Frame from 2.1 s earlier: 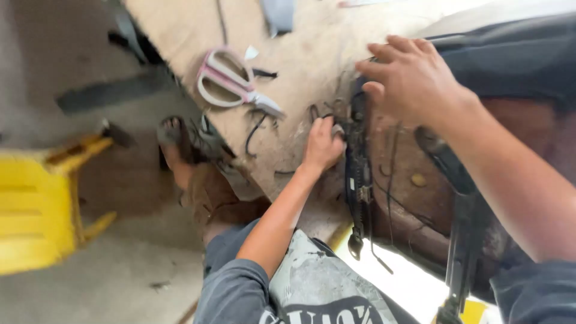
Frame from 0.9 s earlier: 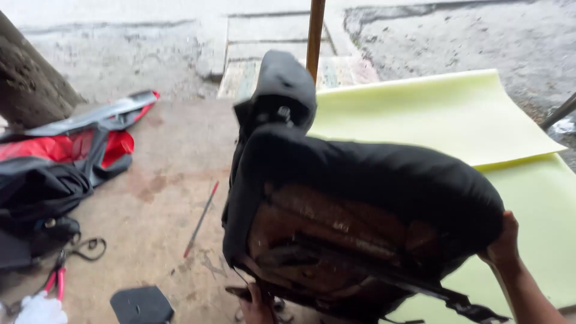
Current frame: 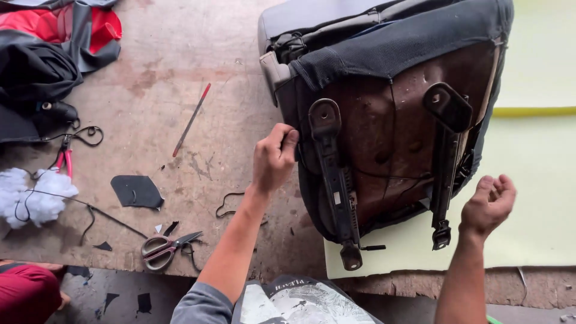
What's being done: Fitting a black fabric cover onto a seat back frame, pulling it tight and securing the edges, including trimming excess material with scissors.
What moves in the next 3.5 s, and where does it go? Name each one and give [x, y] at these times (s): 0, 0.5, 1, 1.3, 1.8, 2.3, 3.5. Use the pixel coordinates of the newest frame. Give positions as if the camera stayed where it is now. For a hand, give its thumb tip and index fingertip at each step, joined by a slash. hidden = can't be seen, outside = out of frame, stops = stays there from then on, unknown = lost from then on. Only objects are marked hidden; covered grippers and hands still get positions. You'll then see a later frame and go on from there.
car seat with black fabric cover: [392, 117] [370, 113] [367, 96] [364, 96] [365, 115] stops
thin black drawstring cord: hidden hidden [266, 145] [267, 156] [268, 76] [252, 23] [251, 142]
left hand: [296, 135]/[295, 140] [269, 137]/[272, 149] [263, 151]/[257, 170] [259, 167]/[257, 187] [256, 112]/[249, 94] [281, 95]/[271, 87] [208, 127]/[224, 155]
right hand: [489, 177]/[497, 176] [267, 132]/[292, 98] [294, 124]/[290, 106] [289, 121]/[283, 105] [280, 57]/[283, 78] outside [324, 102]/[323, 66]

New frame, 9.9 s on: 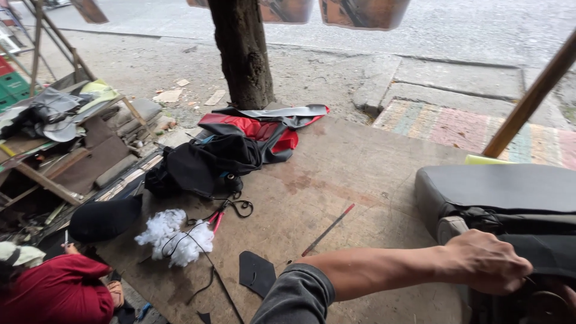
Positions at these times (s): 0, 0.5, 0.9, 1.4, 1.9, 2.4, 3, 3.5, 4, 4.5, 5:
car seat with black fabric cover: [522, 248] [522, 248] [522, 248] [522, 248] [522, 248] [522, 248] outside outside outside outside outside
thin black drawstring cord: [531, 280] [526, 279] hidden hidden hidden outside outside outside outside hidden hidden
left hand: [522, 279]/[508, 279] [521, 283]/[504, 275] [507, 296]/[502, 281] [510, 310]/[510, 295] [511, 321]/[518, 308] outside outside outside outside outside outside

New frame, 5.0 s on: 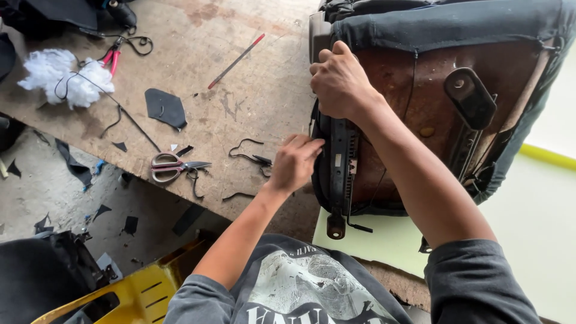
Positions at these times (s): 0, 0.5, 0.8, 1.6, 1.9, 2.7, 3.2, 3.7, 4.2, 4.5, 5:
car seat with black fabric cover: [428, 90] [428, 90] [428, 90] [428, 90] [428, 90] [428, 90] [428, 90] [428, 90] [428, 90] [428, 90] [404, 65]
thin black drawstring cord: hidden hidden hidden hidden hidden hidden hidden [315, 112] [309, 128] [310, 120] [308, 113]
left hand: [317, 148]/[322, 143] [316, 145]/[326, 133] [324, 143]/[322, 133] [326, 136]/[325, 137] [320, 144]/[323, 142] [323, 130]/[312, 124] [325, 128]/[318, 121] [333, 116]/[322, 111] [317, 110]/[312, 123] [288, 75]/[296, 104] [312, 98]/[309, 100]
right hand: [328, 87]/[333, 100] [326, 88]/[331, 101] [327, 87]/[329, 101] [322, 96]/[331, 95] [328, 97]/[331, 97] [319, 95]/[330, 95] [332, 93]/[332, 97] [331, 93]/[329, 97] [330, 92]/[330, 95] [332, 93]/[330, 97] [326, 89]/[329, 93]

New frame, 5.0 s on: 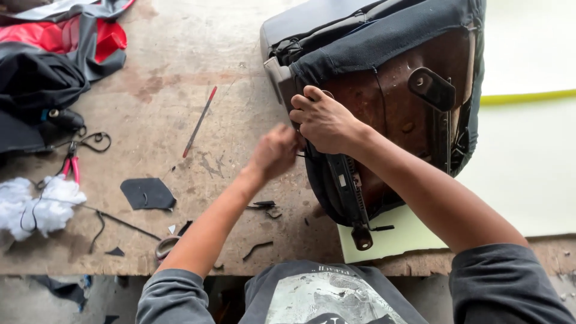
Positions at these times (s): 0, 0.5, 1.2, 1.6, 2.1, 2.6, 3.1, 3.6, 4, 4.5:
car seat with black fabric cover: [383, 95] [354, 83] [354, 87] [363, 93] stops
thin black drawstring cord: [301, 155] [298, 138] [282, 136] [278, 157] [289, 168] [282, 166] [272, 134] hidden hidden hidden
left hand: [299, 140]/[297, 143] [294, 144]/[283, 142] [270, 137]/[255, 142] [272, 165]/[257, 171] [284, 174]/[268, 188] [275, 177]/[264, 186] [270, 142]/[270, 123] [304, 142]/[302, 147] [298, 147]/[299, 149] [298, 142]/[298, 147]
right hand: [311, 129]/[314, 131] [311, 130]/[313, 131] [312, 139]/[318, 134] [297, 132]/[286, 125] [310, 156]/[316, 150] [310, 151]/[309, 151] [311, 150]/[308, 151] [313, 159]/[305, 156] [314, 160]/[304, 159] [312, 159]/[301, 164]

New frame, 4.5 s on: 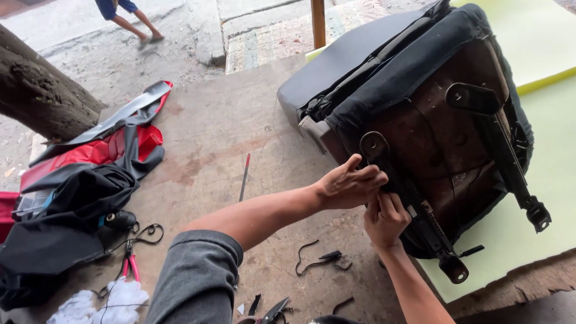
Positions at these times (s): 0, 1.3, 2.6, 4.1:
left hand: [368, 182]/[369, 187] [399, 205]/[407, 201] [376, 226]/[381, 228] [367, 196]/[377, 196]
right hand: [385, 195]/[374, 204] [393, 191]/[389, 192] [378, 196]/[379, 196] [377, 194]/[380, 192]

